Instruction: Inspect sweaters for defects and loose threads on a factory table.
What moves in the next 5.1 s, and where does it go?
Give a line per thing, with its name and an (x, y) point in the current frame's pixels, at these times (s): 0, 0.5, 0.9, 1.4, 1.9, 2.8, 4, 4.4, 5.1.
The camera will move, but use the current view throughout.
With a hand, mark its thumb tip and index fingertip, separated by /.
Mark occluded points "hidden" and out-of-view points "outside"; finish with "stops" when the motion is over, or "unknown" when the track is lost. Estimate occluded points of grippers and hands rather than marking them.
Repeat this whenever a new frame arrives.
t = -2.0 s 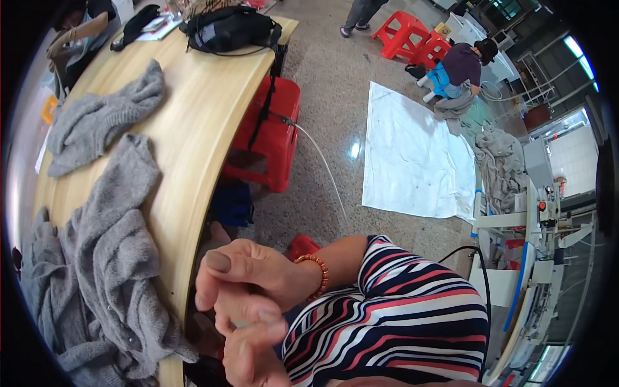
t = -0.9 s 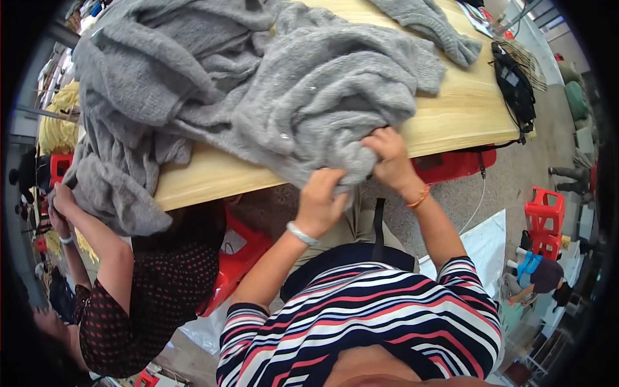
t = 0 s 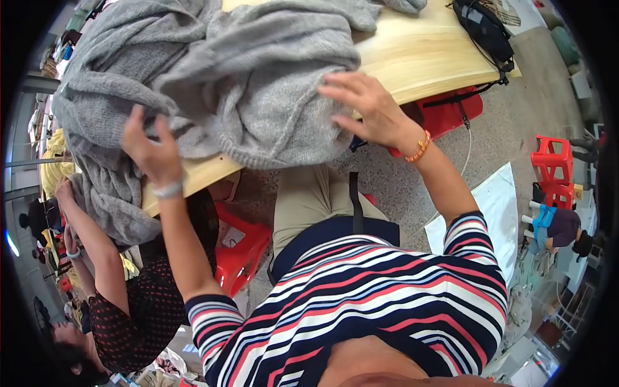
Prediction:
grey buttoned knit cardigan: (276, 87) (277, 74) (280, 75) (278, 79) (286, 62) (333, 106) (289, 41) (281, 54) (299, 62)
left hand: (162, 118)/(144, 108) (297, 166)/(305, 154) (204, 125)/(197, 112) (260, 151)/(272, 138) (262, 152)/(254, 132) (220, 176)/(213, 160) unknown
right hand: (339, 115)/(326, 86) (334, 116)/(326, 107) (273, 68)/(284, 73) (282, 75)/(293, 80) (267, 114)/(269, 57) (445, 99)/(440, 81) outside (409, 3)/outside (406, 17)/(401, 6)

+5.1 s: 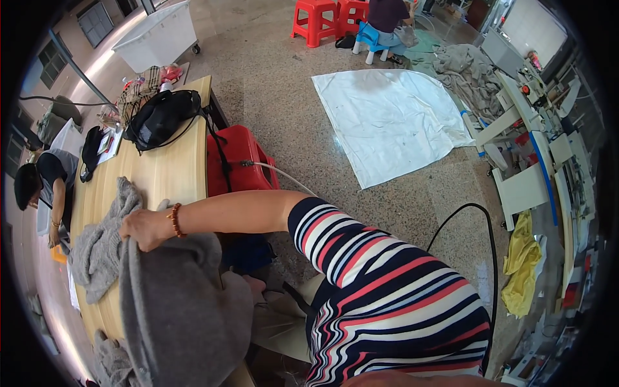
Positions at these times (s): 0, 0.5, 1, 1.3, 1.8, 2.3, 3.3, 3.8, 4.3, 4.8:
grey buttoned knit cardigan: (182, 310) (145, 327) (186, 319) (189, 324) (186, 334) (188, 329) (171, 322) (168, 319) (167, 330) (174, 337)
left hand: outside outside (234, 371)/(219, 372) (239, 370)/(233, 370) (238, 371)/(237, 368) (240, 369)/(238, 367) (216, 355)/(218, 356) (225, 359)/(233, 361) (222, 356)/(226, 354) (236, 360)/(219, 364)
right hand: (142, 242)/(133, 242) (90, 230)/(84, 224) (195, 205)/(181, 207) (213, 344)/(201, 347) (235, 364)/(240, 360) (243, 363)/(241, 359) (245, 364)/(234, 366) (237, 356)/(225, 357) (230, 351)/(217, 358) (231, 350)/(217, 351)

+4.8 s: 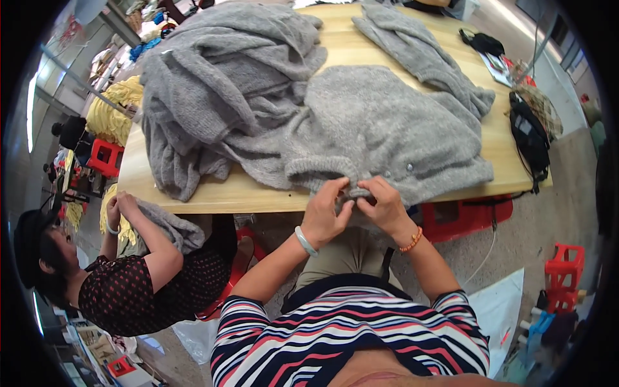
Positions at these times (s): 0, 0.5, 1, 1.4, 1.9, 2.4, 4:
grey buttoned knit cardigan: (382, 135) (386, 142) (387, 147) (384, 150) (380, 149) (382, 152) (404, 139)
left hand: (350, 203)/(347, 182) (337, 196)/(341, 191) (339, 189)/(341, 188) (338, 189)/(341, 186) (337, 184)/(340, 182) (337, 185)/(340, 184) (342, 206)/(338, 201)
right hand: (362, 200)/(362, 183) (354, 203)/(352, 192) (357, 197)/(352, 188) (358, 196)/(352, 192) (355, 190)/(350, 184) (348, 196)/(349, 192) (353, 211)/(353, 205)

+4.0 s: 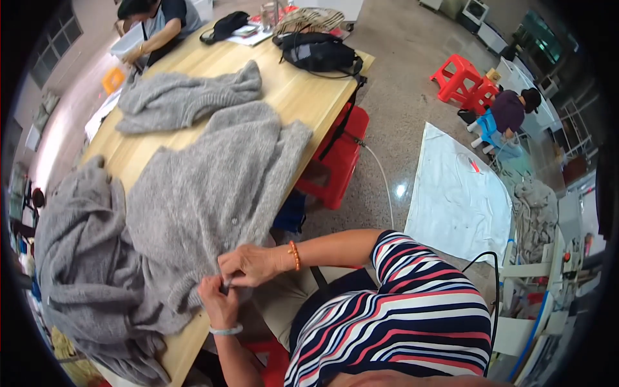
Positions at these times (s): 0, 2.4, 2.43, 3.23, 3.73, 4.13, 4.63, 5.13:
grey buttoned knit cardigan: (213, 193) (210, 198) (208, 198) (205, 201) (203, 202) (206, 205) (206, 212) (210, 221)
left hand: (233, 283)/(226, 284) (227, 270)/(226, 269) (227, 270)/(226, 269) (216, 270)/(220, 270) (224, 278)/(219, 268) (225, 280)/(223, 274) (223, 274)/(222, 271) (225, 278)/(225, 276)
right hand: (237, 285)/(233, 280) (244, 280)/(239, 275) (242, 280)/(237, 274) (231, 274)/(221, 266) (230, 272)/(221, 265) (238, 276)/(229, 270) (239, 266)/(233, 266) (238, 274)/(235, 272)

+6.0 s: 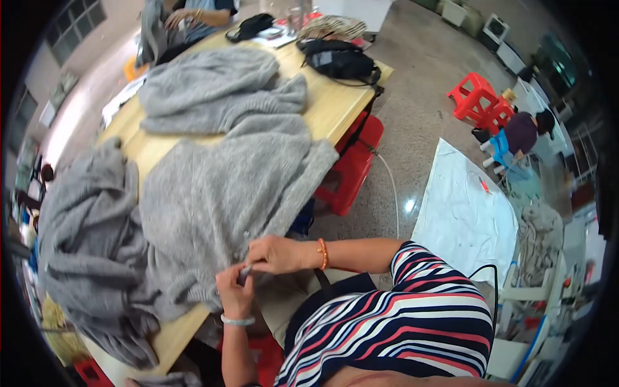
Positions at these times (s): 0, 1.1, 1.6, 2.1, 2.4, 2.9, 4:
grey buttoned knit cardigan: (227, 198) (226, 201) (227, 194) (225, 192) (225, 196) (225, 203) (232, 214)
left hand: (251, 274)/(245, 268) (236, 252)/(232, 248) (236, 256)/(238, 258) (240, 267)/(236, 258) (233, 266)/(235, 260) stops
right hand: (255, 270)/(254, 266) (258, 268)/(254, 261) (249, 264)/(243, 256) (246, 263)/(243, 254) (247, 265)/(244, 257) (255, 261)/(250, 259) (250, 262)/(249, 260)

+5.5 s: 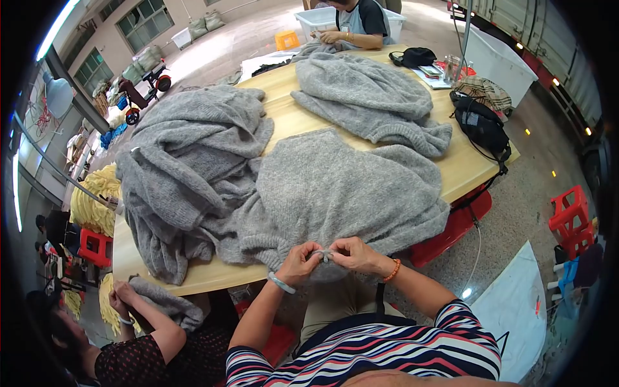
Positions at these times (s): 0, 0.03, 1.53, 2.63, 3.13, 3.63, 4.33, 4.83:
grey buttoned knit cardigan: (339, 198) (339, 198) (340, 194) (347, 208) (342, 210) (343, 206) (339, 198) (355, 198)
left hand: (322, 255)/(322, 255) (322, 255)/(322, 255) (329, 262)/(324, 256) (335, 269)/(338, 257) (355, 275)/(353, 270) (341, 265)/(343, 254) (346, 249)/(345, 251) (336, 249)/(340, 249)
right hand: (330, 256)/(332, 258) (330, 256)/(332, 259) (328, 254)/(328, 260) (361, 267)/(361, 261) (364, 269)/(361, 262) (357, 269)/(355, 264) (354, 262)/(353, 255) (344, 259)/(345, 248)

